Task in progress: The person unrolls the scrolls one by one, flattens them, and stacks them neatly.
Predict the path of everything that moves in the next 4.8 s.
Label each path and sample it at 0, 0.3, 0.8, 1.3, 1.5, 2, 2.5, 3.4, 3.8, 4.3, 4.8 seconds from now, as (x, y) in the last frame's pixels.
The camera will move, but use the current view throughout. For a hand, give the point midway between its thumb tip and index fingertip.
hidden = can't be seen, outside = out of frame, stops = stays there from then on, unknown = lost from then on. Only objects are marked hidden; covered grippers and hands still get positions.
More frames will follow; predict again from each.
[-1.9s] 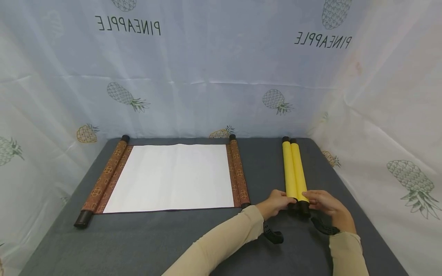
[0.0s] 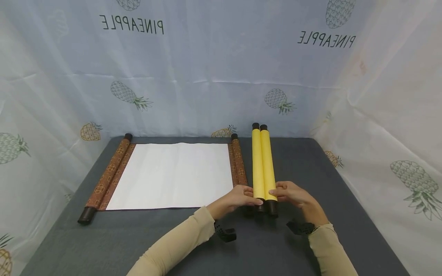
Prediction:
yellow scroll with black end caps: (263, 163) (258, 164) (252, 163) (235, 166) (229, 167) (211, 169) (199, 171) (191, 173) stops
left hand: (261, 200) (258, 199) (254, 199) (236, 201) (228, 200) (207, 201) (194, 201) (185, 203) (182, 201) (186, 194) (186, 193)
right hand: (270, 193) (267, 193) (261, 193) (243, 195) (235, 196) (216, 199) (202, 198) (194, 198) (195, 198) (195, 187) (193, 188)

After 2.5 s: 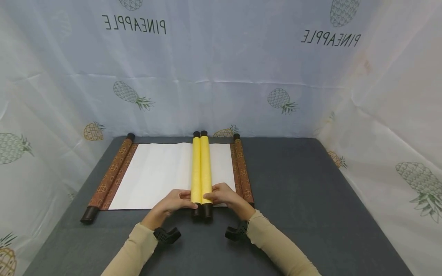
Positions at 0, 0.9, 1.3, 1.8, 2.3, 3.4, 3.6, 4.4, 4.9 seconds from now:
yellow scroll with black end caps: (201, 171) (193, 173) stops
left hand: (196, 202) (187, 204) (184, 201) (188, 194) (188, 194) (185, 195) (184, 195) (180, 194) (175, 194)
right hand: (204, 199) (196, 198) (197, 198) (198, 187) (195, 188) (198, 190) stops

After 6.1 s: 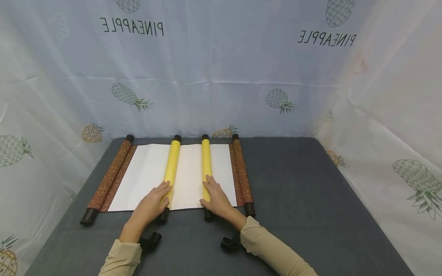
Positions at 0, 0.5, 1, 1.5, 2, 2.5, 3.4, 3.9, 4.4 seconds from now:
left hand: (167, 194) (163, 195) (161, 195) (156, 195) (156, 194) (155, 195) (150, 195) (149, 197) (146, 196)

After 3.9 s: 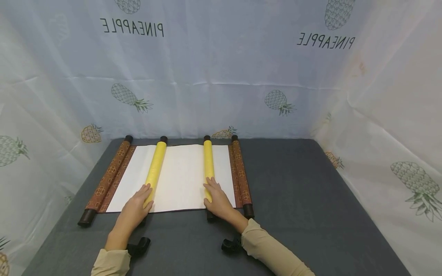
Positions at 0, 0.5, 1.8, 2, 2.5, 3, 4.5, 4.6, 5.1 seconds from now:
left hand: (148, 198) (144, 197) (136, 198) (137, 198) (136, 198) (134, 198) (128, 198) stops

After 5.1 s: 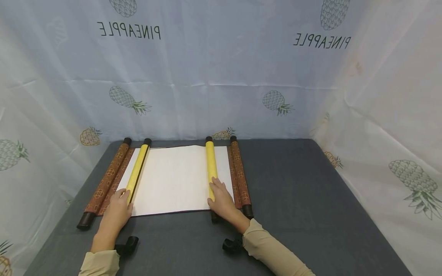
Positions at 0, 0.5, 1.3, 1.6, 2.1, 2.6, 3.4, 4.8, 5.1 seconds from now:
left hand: (126, 201) (123, 201) (118, 201) (116, 201) (117, 202) (115, 202) (112, 203) (101, 206) (100, 207)

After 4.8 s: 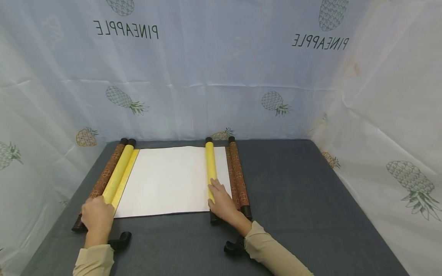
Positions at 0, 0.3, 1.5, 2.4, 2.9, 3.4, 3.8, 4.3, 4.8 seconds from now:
yellow scroll with black end caps: (165, 179) (166, 179) (169, 179) (170, 179) (171, 179) (172, 179) stops
left hand: (97, 208) (97, 209) (98, 207) (107, 200) stops
right hand: (208, 195) (209, 196) (219, 193) (219, 192) (220, 192) (226, 194) (228, 189) (231, 182) (229, 183)

